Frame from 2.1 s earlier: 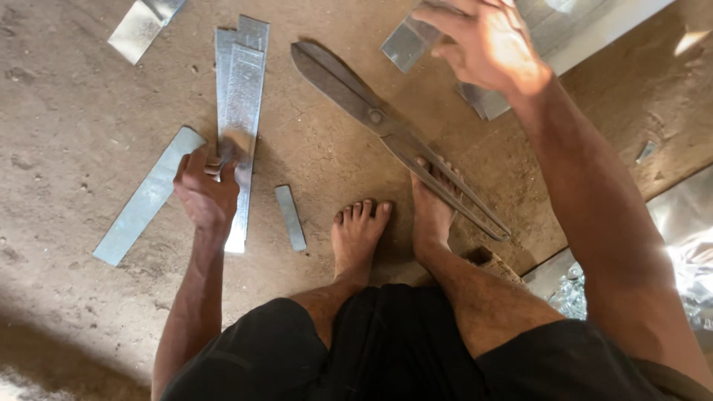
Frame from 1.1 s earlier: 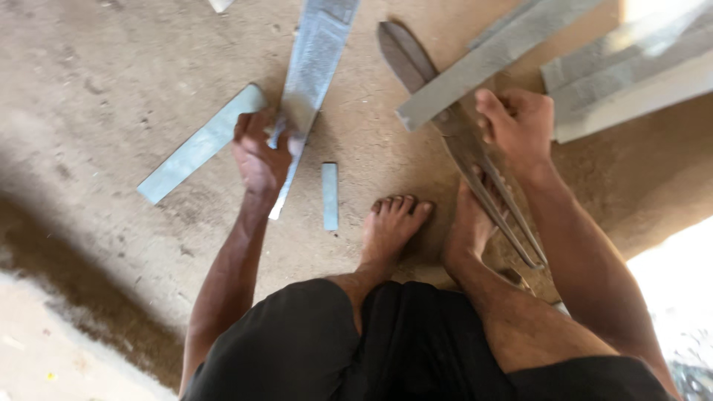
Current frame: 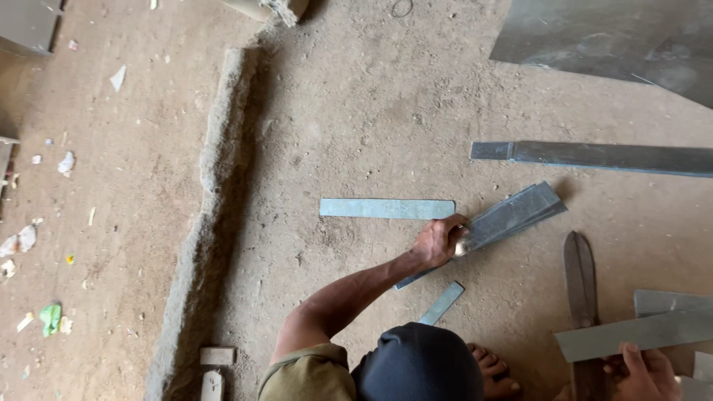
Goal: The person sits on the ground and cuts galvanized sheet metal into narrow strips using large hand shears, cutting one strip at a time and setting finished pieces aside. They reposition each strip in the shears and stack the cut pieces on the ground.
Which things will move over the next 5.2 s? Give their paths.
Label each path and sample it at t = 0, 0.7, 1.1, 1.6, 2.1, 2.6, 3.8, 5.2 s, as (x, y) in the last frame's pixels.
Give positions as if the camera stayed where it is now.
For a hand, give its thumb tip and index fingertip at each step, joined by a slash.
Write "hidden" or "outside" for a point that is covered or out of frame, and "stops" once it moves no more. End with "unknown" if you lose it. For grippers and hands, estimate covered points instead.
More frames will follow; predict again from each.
large metal hand shears: (586, 329) (586, 329) (586, 329) (586, 329) (586, 329) (586, 329) (585, 346) (590, 357)
short galvanized template strip: (490, 228) (477, 230) (481, 231) (552, 248) (649, 361) (641, 383) (603, 320) (494, 266)
long galvanized metal strip: (652, 331) outside outside (706, 334) (677, 353) (672, 376) (640, 323) (614, 282)
left hand: (463, 227)/(466, 224) (461, 250)/(457, 225) (458, 252)/(454, 231) (541, 281)/(550, 238) outside (696, 394)/(703, 352) (640, 329)/(657, 303) (467, 268)/(491, 252)
right hand: (626, 334)/(619, 335) (629, 351)/(629, 360) (627, 354)/(624, 354) (625, 360)/(634, 356) (596, 395)/(669, 396) (551, 393)/(585, 391) outside outside

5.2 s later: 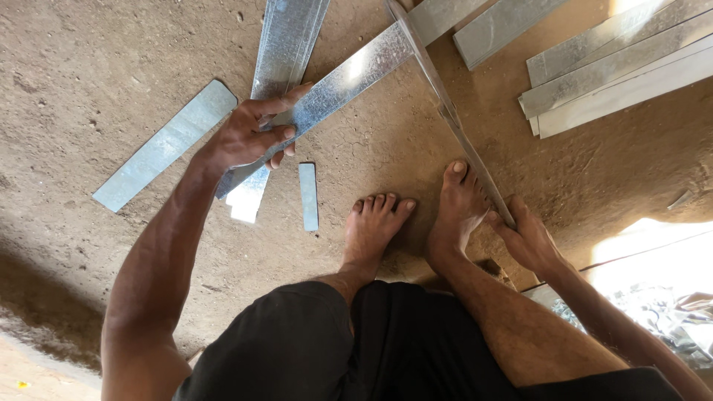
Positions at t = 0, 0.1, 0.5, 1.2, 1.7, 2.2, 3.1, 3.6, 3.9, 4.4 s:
large metal hand shears: (451, 117) (450, 117) (450, 119) (446, 139) stops
short galvanized template strip: (317, 102) (316, 102) (318, 98) (266, 75) (272, 69) (268, 76) (254, 73) (455, 47) (516, 104) (517, 129)
long galvanized metal strip: (437, 17) (436, 16) (437, 15) outside outside (664, 54) (625, 83) stops
long galvanized metal strip: (507, 25) (507, 25) (507, 25) (507, 25) (507, 25) (507, 25) (549, 29) (542, 43) (581, 86) (567, 97)
left hand: (293, 131)/(304, 89) (293, 130)/(304, 88) (293, 127)/(304, 84) (269, 127)/(245, 86) (271, 133)/(244, 97) (267, 120)/(244, 102) (239, 101)/(243, 105) (485, 74)/outside (572, 101)/(567, 36) (564, 105)/(569, 63)
right hand: (490, 216)/(501, 217) (490, 214)/(503, 209) (489, 216)/(503, 193) (473, 185)/(489, 172) (430, 32)/outside (543, 126)/(536, 96) (464, 108)/(456, 81) (450, 116)/(448, 107) (464, 188)/(507, 155) (440, 198)/(473, 173)

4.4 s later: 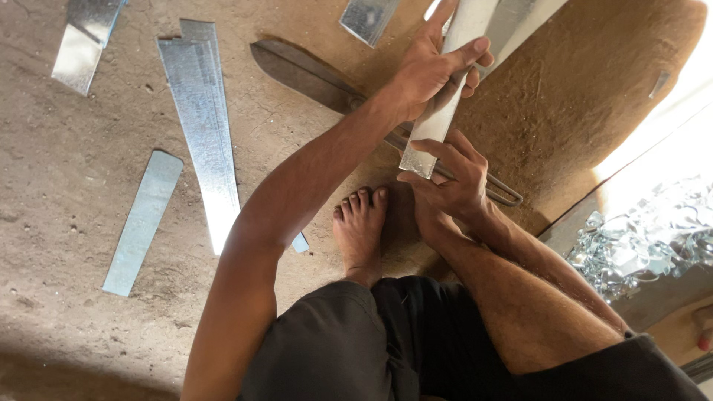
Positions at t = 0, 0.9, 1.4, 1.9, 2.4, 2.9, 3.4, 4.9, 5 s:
large metal hand shears: (392, 131) (400, 104) (404, 102) (392, 97) (387, 96) (363, 117) stops
short galvanized template strip: (451, 80) (209, 110) (225, 121) (258, 125) (244, 129) (217, 126) (212, 124) (204, 131) (209, 132)
long galvanized metal strip: (468, 33) (268, 0) (277, 4) (322, 7) (319, 12) (319, 12) outside (381, 20) (385, 15)
left hand: (482, 39)/outside (209, 127)/(200, 75) (219, 147)/(210, 100) (250, 153)/(245, 112) (246, 163)/(228, 115) (240, 170)/(187, 149) (216, 170)/(190, 155) (194, 158)/(198, 154) (192, 149)/(196, 142)
right hand: (398, 176)/(417, 141) (477, 190)/(485, 185) (485, 193)/(487, 186) (474, 180)/(477, 174) (463, 179)/(482, 172) (357, 42)/(327, 8) (321, 14)/(310, 11) (378, 86)/(379, 81) (374, 81)/(377, 87)

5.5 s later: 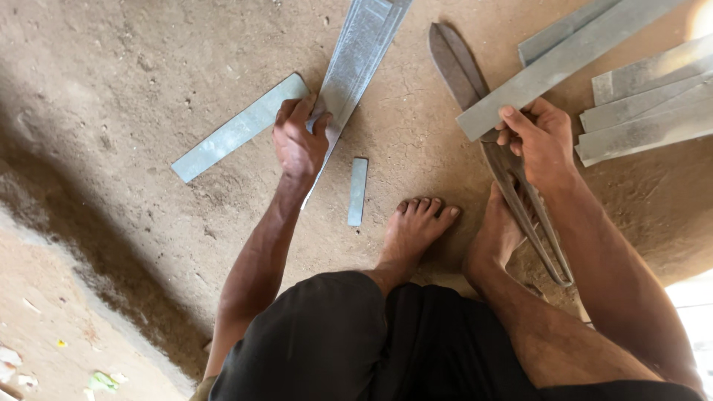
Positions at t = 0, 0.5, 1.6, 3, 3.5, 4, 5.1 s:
large metal hand shears: (494, 145) (494, 145) (494, 145) (494, 145) (489, 137) (510, 158) (503, 136)
short galvanized template strip: (345, 78) (344, 82) (343, 73) (550, 146) (485, 82) (356, 78) (380, 108)
long galvanized metal strip: (568, 58) (574, 57) (590, 54) (594, 111) (527, 56) (456, 20) (492, 42)
left hand: (331, 110)/(312, 94) (339, 115)/(322, 101) (340, 117)/(325, 97) (603, 116)/(609, 87) (523, 60)/(530, 35) (346, 92)/(367, 46) (359, 127)/(374, 92)
right hand: (505, 109)/(506, 113) (511, 111)/(512, 116) (516, 114)/(519, 108) (476, 200)/(506, 183) (499, 214)/(554, 195) (539, 262)/(545, 252) (536, 244)/(540, 236)

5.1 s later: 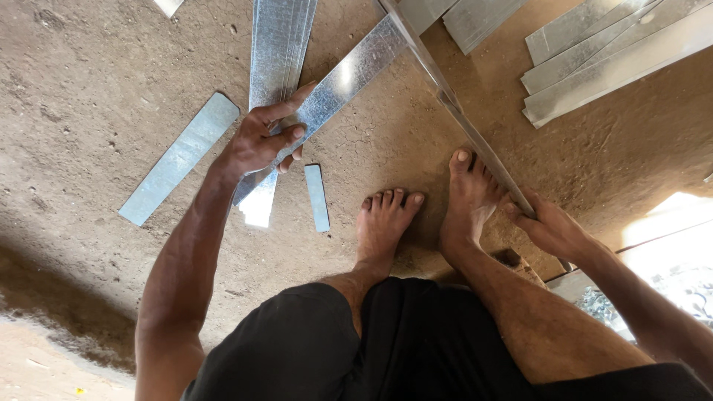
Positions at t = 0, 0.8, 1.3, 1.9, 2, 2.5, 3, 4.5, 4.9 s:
large metal hand shears: (453, 108) (441, 117) stops
short galvanized template strip: (320, 106) (263, 81) (271, 77) (264, 80) (263, 78) (266, 79) (266, 87) (502, 98) (527, 117)
long galvanized metal strip: (421, 11) outside outside outside outside stops
long galvanized metal strip: (481, 20) (481, 20) (481, 20) (481, 20) (481, 20) (507, 22) (528, 24) (580, 94) (575, 92)
left hand: (302, 130)/(309, 90) (271, 140)/(241, 99) (271, 137)/(243, 109) (269, 130)/(242, 117) (270, 132)/(245, 118) (274, 131)/(248, 119) (264, 130)/(245, 120) (564, 80)/(571, 38) (603, 78)/(595, 78)
right hand: (507, 209)/(510, 198) (484, 187)/(507, 164) (429, 30)/outside (530, 89)/(522, 50) (511, 59)/(500, 13) (500, 31)/outside (509, 63)/(472, 35) (527, 138)/(524, 131) (479, 182)/(512, 153)

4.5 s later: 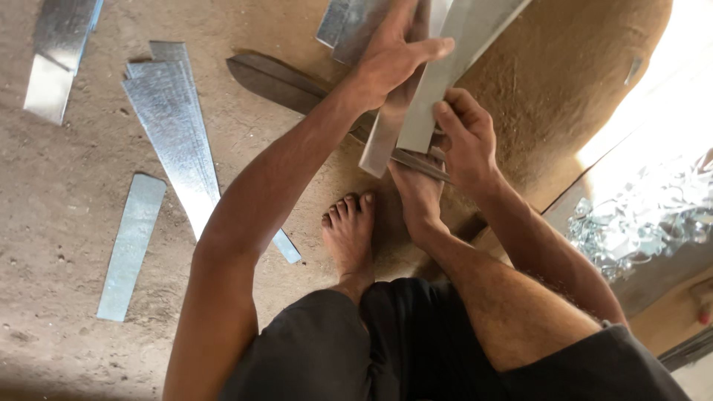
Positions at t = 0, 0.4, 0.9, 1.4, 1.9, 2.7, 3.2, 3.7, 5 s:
large metal hand shears: (354, 125) (354, 125) (354, 125) (371, 117) (381, 105) (376, 110) (358, 126) stops
short galvanized template strip: (403, 78) (435, 86) (431, 90) (193, 106) (246, 149) (250, 150) (184, 151) (179, 153) (193, 140)
long galvanized metal strip: (448, 56) (448, 55) (446, 52) (262, 14) (323, 9) (320, 20) (320, 20) outside (371, 22)
left hand: (447, 42)/(440, 1) (483, 26)/(480, 28) (461, 17)/(471, 47) (221, 80)/(220, 28) (239, 175)/(233, 132) (245, 182)/(233, 135) (215, 194)/(160, 171) (214, 198)/(158, 178) (207, 184)/(175, 180)
right hand: (437, 106)/(435, 100) (407, 165)/(425, 127) (401, 165)/(411, 141) (442, 188)/(457, 170) (460, 181)/(467, 168) (446, 178)/(465, 176) (373, 83)/(363, 55) (361, 69)/(328, 44) (369, 105)/(376, 99)

